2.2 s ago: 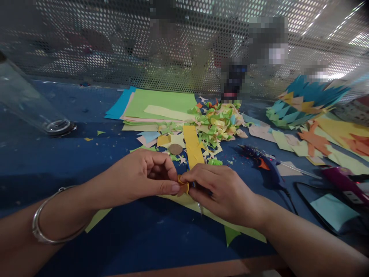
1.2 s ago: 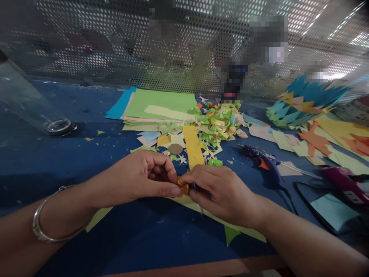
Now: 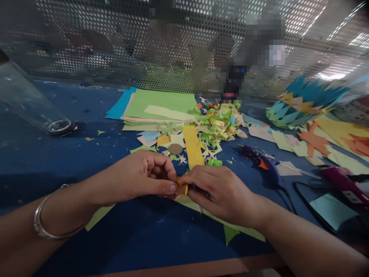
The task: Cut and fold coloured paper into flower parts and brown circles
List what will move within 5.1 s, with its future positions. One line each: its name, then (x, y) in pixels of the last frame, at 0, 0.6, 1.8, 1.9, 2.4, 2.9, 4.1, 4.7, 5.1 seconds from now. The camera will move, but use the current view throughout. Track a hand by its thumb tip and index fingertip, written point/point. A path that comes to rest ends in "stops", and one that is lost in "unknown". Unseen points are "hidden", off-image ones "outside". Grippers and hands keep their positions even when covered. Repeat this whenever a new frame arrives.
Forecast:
small yellow paper flower: (182, 187) (180, 190) (184, 181) (184, 181) (184, 181) (183, 177) (183, 179) hidden hidden
left hand: (180, 188)/(176, 185) (178, 190)/(175, 194) (170, 183)/(180, 186) (170, 183)/(179, 185) (177, 187)/(178, 182) (171, 184)/(176, 183) (171, 182)/(174, 186) (169, 189)/(174, 197) (167, 187)/(174, 196)
right hand: (187, 192)/(181, 188) (187, 194)/(179, 188) (195, 182)/(185, 180) (194, 182)/(185, 180) (193, 182)/(186, 182) (192, 183)/(188, 183) (187, 180)/(185, 185) (184, 187)/(188, 193) (185, 183)/(189, 192)

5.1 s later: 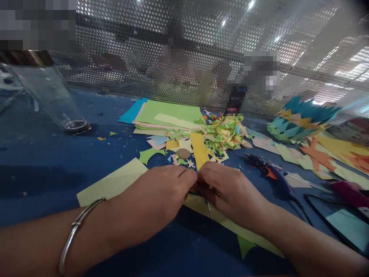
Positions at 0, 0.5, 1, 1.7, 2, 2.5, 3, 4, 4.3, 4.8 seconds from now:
small yellow paper flower: hidden hidden hidden hidden hidden (194, 165) (196, 165) (206, 193) (206, 198) (206, 198)
blue hot glue gun: (274, 175) (274, 175) (274, 175) (274, 175) (274, 175) (274, 175) hidden hidden (305, 242) (293, 240)
left hand: (178, 185)/(186, 195) (179, 186)/(184, 198) (182, 190)/(186, 198) (184, 187)/(186, 192) (183, 173)/(185, 174) (187, 169)/(185, 171) (188, 170)/(189, 170) (201, 192)/(200, 189) (203, 196)/(201, 194) (202, 198)/(201, 195)
right hand: (197, 183)/(201, 193) (201, 184)/(208, 198) (197, 186)/(207, 199) (194, 183)/(203, 194) (206, 172)/(200, 173) (286, 182)/(292, 188) unknown

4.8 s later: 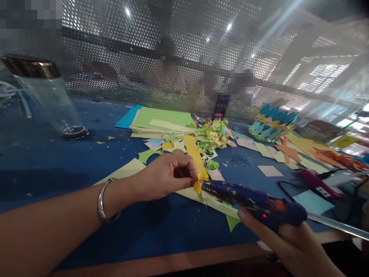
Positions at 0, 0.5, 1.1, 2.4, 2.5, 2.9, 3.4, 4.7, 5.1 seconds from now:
small yellow paper flower: (199, 183) (199, 182) (198, 168) (174, 132) (174, 132) (174, 134) (179, 140) (185, 151) (185, 152)
blue hot glue gun: (262, 205) (260, 205) (262, 194) (247, 163) stops
left hand: (197, 183)/(195, 182) (195, 182)/(194, 181) (196, 169)/(192, 166) (173, 137)/(170, 135) (172, 137)/(170, 135) (173, 138)/(171, 135) (177, 145)/(175, 142) (177, 155)/(180, 154) (177, 156)/(180, 156)
right hand: (244, 216)/(241, 193) (249, 219)/(243, 198) (242, 205)/(240, 204) (188, 159)/(187, 160) (180, 160)/(180, 160) (176, 162)/(177, 162) (200, 148)/(200, 151) (196, 159)/(196, 160) (195, 159)/(193, 158)

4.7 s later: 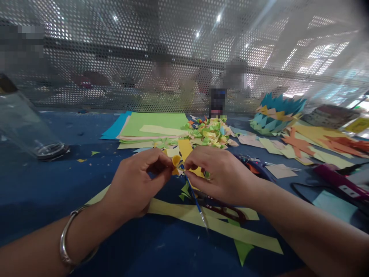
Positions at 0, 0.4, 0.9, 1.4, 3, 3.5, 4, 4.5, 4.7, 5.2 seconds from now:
small yellow paper flower: (176, 164) (177, 165) (177, 161) (177, 160) (175, 162) (175, 163) (175, 163) (174, 164) (173, 163) (169, 155)
left hand: (168, 170)/(171, 168) (168, 171)/(171, 171) (168, 169)/(171, 169) (166, 168)/(171, 168) (168, 168)/(171, 167) (172, 169)/(171, 169) (172, 169)/(171, 168) (172, 169)/(171, 169) (171, 168)/(170, 169) (167, 160)/(163, 160)
right hand: (191, 174)/(190, 175) (189, 174)/(187, 173) (184, 169)/(182, 156) (178, 166)/(183, 161) (179, 166)/(183, 163) (183, 164)/(183, 164) (183, 166)/(182, 165) (182, 167)/(181, 166) (181, 166)/(181, 163) (176, 168)/(180, 161)

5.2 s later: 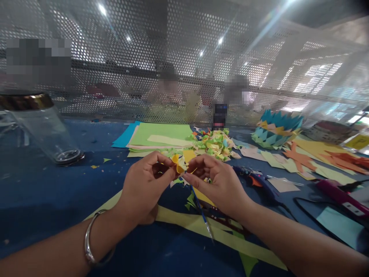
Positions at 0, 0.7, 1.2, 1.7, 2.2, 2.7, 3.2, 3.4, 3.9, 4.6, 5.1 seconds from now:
small yellow paper flower: (179, 165) (204, 140) hidden hidden hidden hidden hidden hidden hidden hidden hidden
yellow paper strip: (200, 192) (200, 192) (200, 192) (200, 192) (197, 180) (188, 164) (169, 165) (160, 160) (155, 146) (153, 163) (159, 165)
small brown circle: hidden hidden (176, 174) (176, 174) (176, 174) (176, 174) hidden hidden hidden (179, 164) (172, 173)
left hand: (178, 169)/(174, 169) (175, 169)/(172, 168) (168, 165)/(168, 163) (165, 167)/(169, 162) (166, 167)/(169, 163) (174, 165)/(169, 147) (175, 162)/(176, 163) (167, 154)/(165, 154) (170, 156)/(173, 157) (165, 156)/(167, 157) (168, 161)/(172, 164)
right hand: (186, 177)/(188, 171) (209, 144)/(210, 146) (215, 150)/(216, 152) (201, 168)/(202, 167) (192, 164)/(193, 154) (195, 142)/(196, 141) (188, 144)/(190, 143) (189, 151)/(190, 150) (180, 170)/(182, 172) (181, 171)/(180, 162) (176, 180)/(172, 169)

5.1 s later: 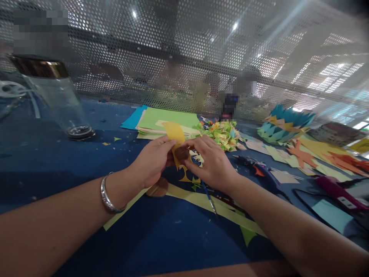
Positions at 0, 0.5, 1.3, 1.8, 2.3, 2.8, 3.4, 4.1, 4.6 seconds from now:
yellow paper strip: (176, 140) (179, 142) (185, 133) (188, 142) (189, 143) (190, 146) (181, 137) (182, 141) (183, 141)
small brown circle: (182, 153) (183, 153) (188, 152) (188, 152) (189, 152) (189, 152) (180, 141) (186, 147) (186, 147)
scissors with dark red handles: (226, 200) (226, 200) (226, 200) (226, 200) (226, 200) (226, 200) (226, 200) (241, 199) (253, 198)
thin blue pen: (209, 196) (209, 196) (209, 196) (209, 196) (209, 196) (209, 196) (209, 196) (222, 179) (212, 172)
left hand: (180, 141)/(184, 144) (186, 149)/(190, 144) (194, 150)/(190, 138) (190, 142)/(193, 151) (193, 144)/(194, 154) (198, 152)/(196, 148) (188, 141)/(188, 136) (192, 148)/(193, 144) (191, 148)/(192, 145)
right hand: (186, 160)/(183, 149) (188, 160)/(184, 150) (191, 149)/(196, 153) (192, 149)/(197, 152) (191, 149)/(198, 153) (193, 148)/(199, 152) (234, 192)/(237, 194) (234, 186)/(234, 191) (250, 197)/(258, 209)

